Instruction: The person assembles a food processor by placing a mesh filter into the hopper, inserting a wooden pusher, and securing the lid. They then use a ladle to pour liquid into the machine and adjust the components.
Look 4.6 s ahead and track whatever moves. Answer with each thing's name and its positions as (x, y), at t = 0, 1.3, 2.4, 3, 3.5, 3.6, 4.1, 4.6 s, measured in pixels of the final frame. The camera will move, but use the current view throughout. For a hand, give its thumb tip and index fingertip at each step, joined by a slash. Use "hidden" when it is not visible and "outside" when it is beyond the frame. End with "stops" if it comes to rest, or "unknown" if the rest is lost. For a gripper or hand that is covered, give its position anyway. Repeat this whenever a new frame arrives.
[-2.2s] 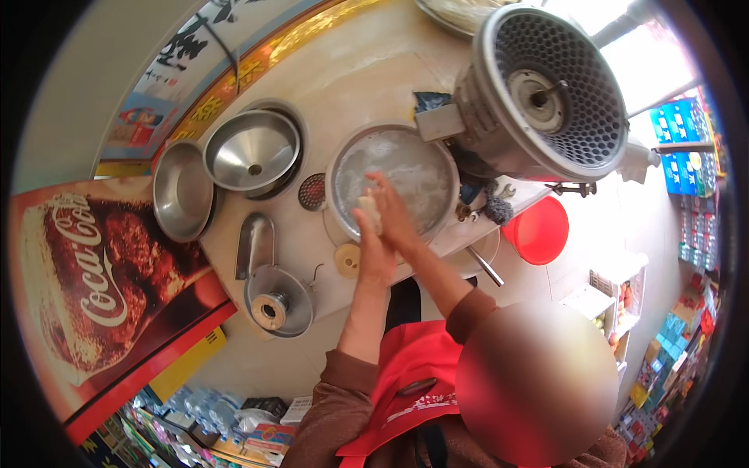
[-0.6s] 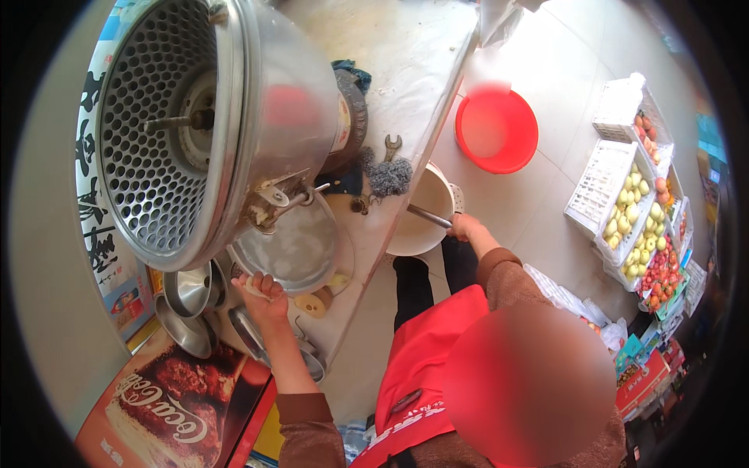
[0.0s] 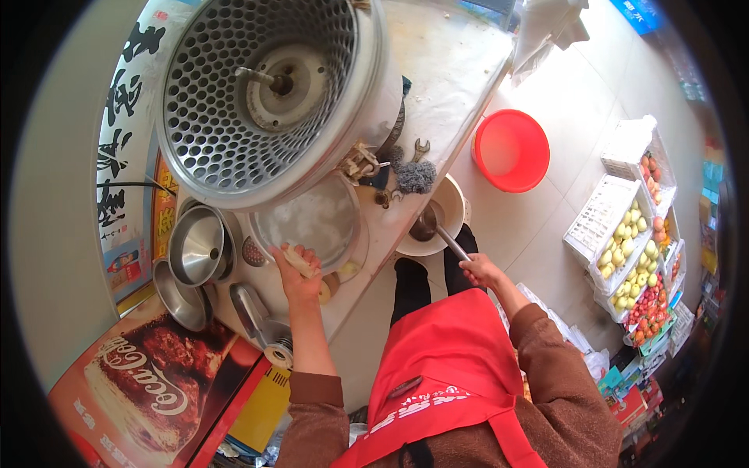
steel ladle: (440, 232) (352, 268) (338, 269) (330, 253) (306, 287) (345, 280) (463, 242) (440, 217)
white mesh filter cloth: (300, 263) hidden hidden (287, 247) (283, 244) (282, 243) (277, 239) (283, 248)
left hand: (271, 245)/(285, 247) (336, 238)/(325, 224) (329, 227)/(323, 223) (291, 236)/(280, 236) (283, 232)/(285, 227) (277, 224)/(281, 218) (237, 224)/(258, 232) (262, 226)/(261, 214)
right hand: (460, 265)/(465, 267) (406, 329)/(398, 320) (394, 333)/(385, 323) (396, 336)/(393, 309) (417, 322)/(395, 300) (449, 323)/(433, 299) (498, 285)/(497, 281) (438, 229)/(428, 220)

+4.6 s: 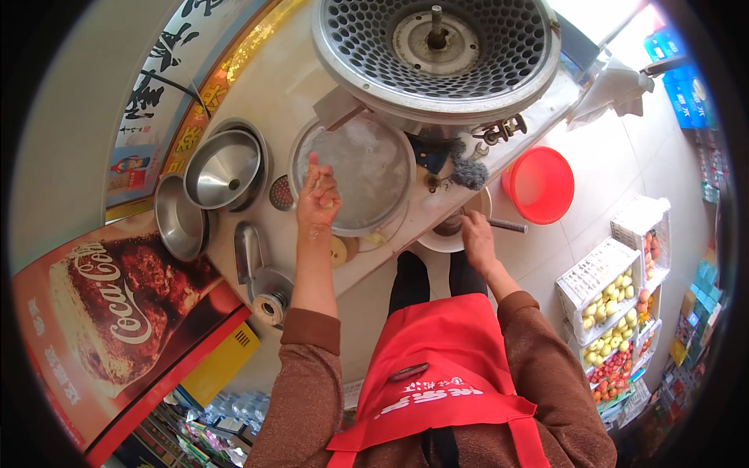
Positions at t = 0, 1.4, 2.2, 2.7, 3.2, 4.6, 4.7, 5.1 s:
white mesh filter cloth: (324, 195) (235, 263) hidden hidden hidden (273, 300) (270, 320) (233, 284)
thin wire ring: (374, 213) (301, 257) (261, 276) (195, 276) (223, 328) (218, 380) (220, 391) (264, 394)
left hand: (311, 167)/(313, 155) (211, 252)/(226, 261) (239, 256)/(260, 254) (280, 304)/(272, 303) (266, 300)/(262, 262) (232, 297)/(196, 214) (232, 300)/(210, 214) (192, 287)/(208, 271)
right hand: (466, 229)/(460, 218) (292, 250)/(300, 251) (250, 251)/(255, 253) (174, 118)/(173, 154) (134, 88)/(118, 136) (212, 286)/(231, 277) (212, 291)/(234, 277) (238, 256)/(267, 250)

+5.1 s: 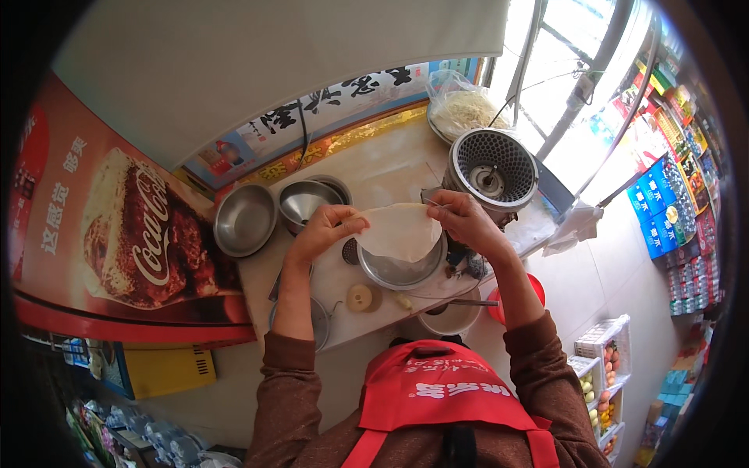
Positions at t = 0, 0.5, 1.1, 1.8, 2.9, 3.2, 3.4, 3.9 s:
white mesh filter cloth: (398, 232) (383, 222) (382, 212) (416, 237) (407, 249) (395, 251) (406, 244) (410, 247)
thin wire ring: (439, 252) (417, 243) (420, 245) (433, 242) (422, 246) (424, 256) stops
left hand: (366, 225)/(367, 228) (349, 189)/(368, 187) (323, 196)/(336, 191) (415, 234)/(403, 205) (394, 229)/(397, 227) (382, 218)/(392, 216) (387, 222)/(396, 215) (401, 229)/(407, 218)
right hand: (428, 211)/(431, 220) (404, 227)/(413, 221) (414, 214)/(419, 215) (414, 214)/(419, 217) (415, 220)/(420, 229) (423, 218)/(424, 218) (415, 228)/(417, 227) (415, 229)/(419, 230)

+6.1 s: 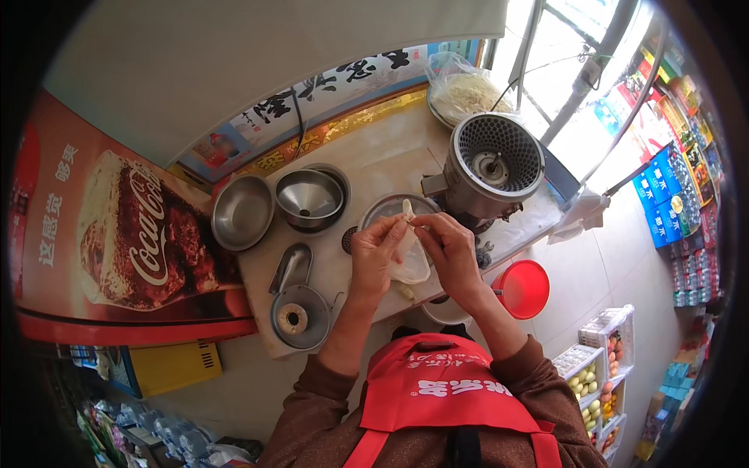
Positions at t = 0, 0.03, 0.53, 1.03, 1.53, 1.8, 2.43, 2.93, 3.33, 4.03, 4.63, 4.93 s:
white mesh filter cloth: (410, 252) (410, 252) (410, 255) (410, 264) (397, 257) (410, 256) (388, 240) (396, 254) (403, 263) (404, 261) (402, 245) (407, 245)
thin wire ring: (427, 257) (427, 257) (429, 255) (434, 257) (434, 257) (437, 266) (452, 245) (438, 248) (437, 249) (439, 246) (438, 242) (440, 251)
left hand: (403, 223)/(407, 215) (403, 223)/(408, 216) (401, 221)/(410, 216) (415, 234)/(421, 229) (401, 229)/(406, 225) (422, 255)/(425, 245) (375, 232)/(376, 233) (369, 224)/(383, 211) (375, 231)/(396, 215) (382, 234)/(401, 215) (397, 230)/(406, 211) (396, 222)/(403, 212)
right hand: (418, 231)/(418, 221) (419, 230)/(418, 222) (426, 235)/(428, 231) (431, 239)/(437, 237) (454, 236)/(457, 235) (446, 244)/(449, 244) (487, 221)/(487, 224) (472, 230)/(470, 233) stops

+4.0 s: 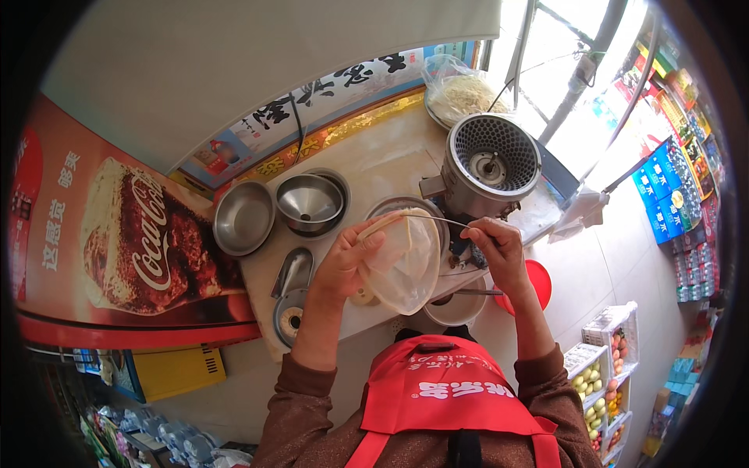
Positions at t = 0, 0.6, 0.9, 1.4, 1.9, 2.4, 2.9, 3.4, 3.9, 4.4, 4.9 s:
white mesh filter cloth: (401, 261) (399, 246) (403, 246) (400, 245) (407, 254) (412, 241) (418, 256) (399, 246) (413, 229) (414, 245) (415, 237)
thin wire ring: (435, 246) (435, 242) (437, 250) (434, 251) (428, 257) (424, 249) (429, 259) (428, 253) (417, 251) stops
left hand: (379, 235)/(397, 216) (393, 231)/(402, 213) (393, 222)/(400, 214) (399, 229)/(404, 219) (408, 244)/(409, 232) (412, 235)/(411, 221) (414, 245)/(406, 242) (394, 233)/(381, 235) (372, 214)/(362, 222) (380, 236)/(365, 243) (384, 233)/(373, 242)
right hand: (470, 231)/(467, 235) (469, 231)/(466, 234) (469, 233)/(467, 235) (470, 236)/(466, 240) (456, 244)/(453, 241) (455, 236)/(455, 235) (443, 246)/(441, 240) (461, 244)/(466, 242) (473, 239)/(475, 244) (471, 241)/(479, 244) (456, 225)/(460, 208)

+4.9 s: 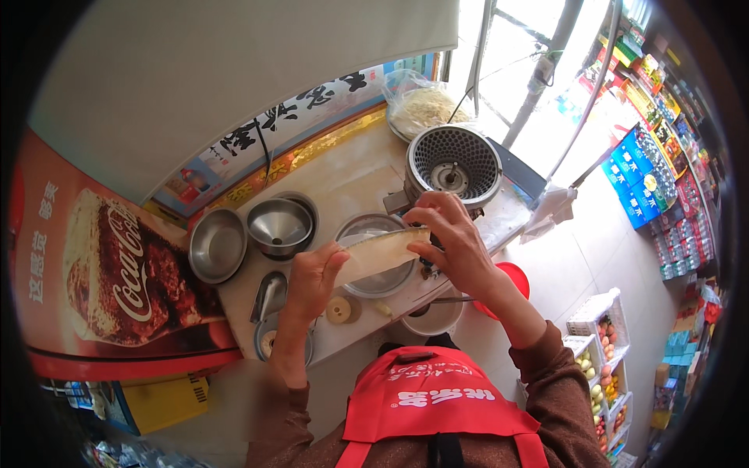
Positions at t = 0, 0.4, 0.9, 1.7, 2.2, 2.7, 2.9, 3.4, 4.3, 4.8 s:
white mesh filter cloth: (377, 254) (369, 249) (368, 250) (381, 283) (386, 279) (392, 298) (396, 306) (390, 290) (388, 291) (378, 256)
thin wire ring: (384, 269) (379, 260) (374, 261) (376, 287) (379, 282) (382, 300) (377, 304) (378, 283) (381, 288) (378, 258)
left hand: (346, 253)/(338, 261) (312, 244)/(319, 275) (306, 238)/(314, 268) (350, 262)/(352, 260) (350, 254)/(350, 246) (368, 272)/(360, 278) (386, 283)/(375, 291) (359, 244)/(350, 259) (369, 256)/(358, 269) (338, 227)/(343, 249)
right hand: (415, 238)/(418, 221) (415, 212)/(422, 216) (426, 221)/(422, 238) (399, 260)/(401, 261) (408, 251)/(402, 246) (414, 271)/(403, 259) (404, 294)/(400, 282) (393, 250)/(393, 251) (403, 268)/(402, 263) (412, 222)/(414, 229)

